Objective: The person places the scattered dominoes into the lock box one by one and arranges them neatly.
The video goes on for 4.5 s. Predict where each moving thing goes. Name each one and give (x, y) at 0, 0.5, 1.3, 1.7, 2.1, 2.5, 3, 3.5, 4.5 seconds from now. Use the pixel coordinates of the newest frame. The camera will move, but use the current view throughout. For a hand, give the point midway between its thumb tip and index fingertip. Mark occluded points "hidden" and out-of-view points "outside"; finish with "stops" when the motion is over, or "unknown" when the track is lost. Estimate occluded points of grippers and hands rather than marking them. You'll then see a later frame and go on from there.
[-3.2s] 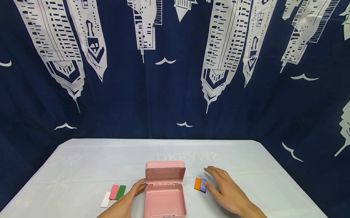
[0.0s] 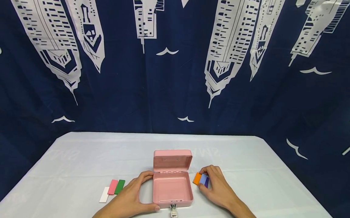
light blue domino: (203, 179) (200, 178) (198, 179) (195, 178) (187, 179) (182, 181) (169, 182) (158, 182) (156, 192)
right hand: (204, 179) (202, 177) (199, 178) (195, 178) (188, 179) (184, 180) (172, 182) (161, 182) (158, 193)

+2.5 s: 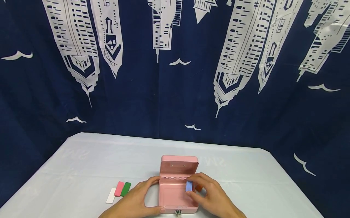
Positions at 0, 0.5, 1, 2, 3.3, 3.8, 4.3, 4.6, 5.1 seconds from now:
light blue domino: (189, 187) (176, 187) (166, 186) (163, 196) stops
right hand: (191, 185) (178, 186) (168, 186) (164, 197) (166, 196) (167, 195) (168, 195) (168, 196) (171, 196)

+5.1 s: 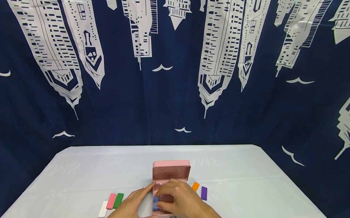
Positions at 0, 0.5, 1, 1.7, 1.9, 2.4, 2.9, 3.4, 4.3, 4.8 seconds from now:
right hand: (161, 202) (169, 189) (180, 185) (193, 188) (194, 189) stops

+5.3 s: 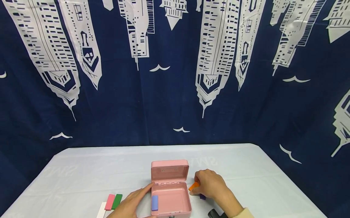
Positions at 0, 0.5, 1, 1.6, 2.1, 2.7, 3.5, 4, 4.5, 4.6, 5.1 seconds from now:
orange domino: (194, 186) (193, 185) (194, 183) (188, 188) (186, 192) (182, 190) (170, 198) (166, 201) (163, 203) stops
right hand: (198, 189) (195, 187) (197, 184) (191, 189) (189, 193) (185, 191) (173, 198) (169, 201) (166, 202) stops

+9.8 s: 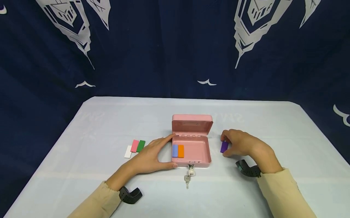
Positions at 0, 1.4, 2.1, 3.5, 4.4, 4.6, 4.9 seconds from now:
purple domino: (224, 147) (222, 143) (214, 143) (200, 148) (190, 152) stops
right hand: (227, 149) (225, 144) (218, 143) (203, 149) (193, 153) stops

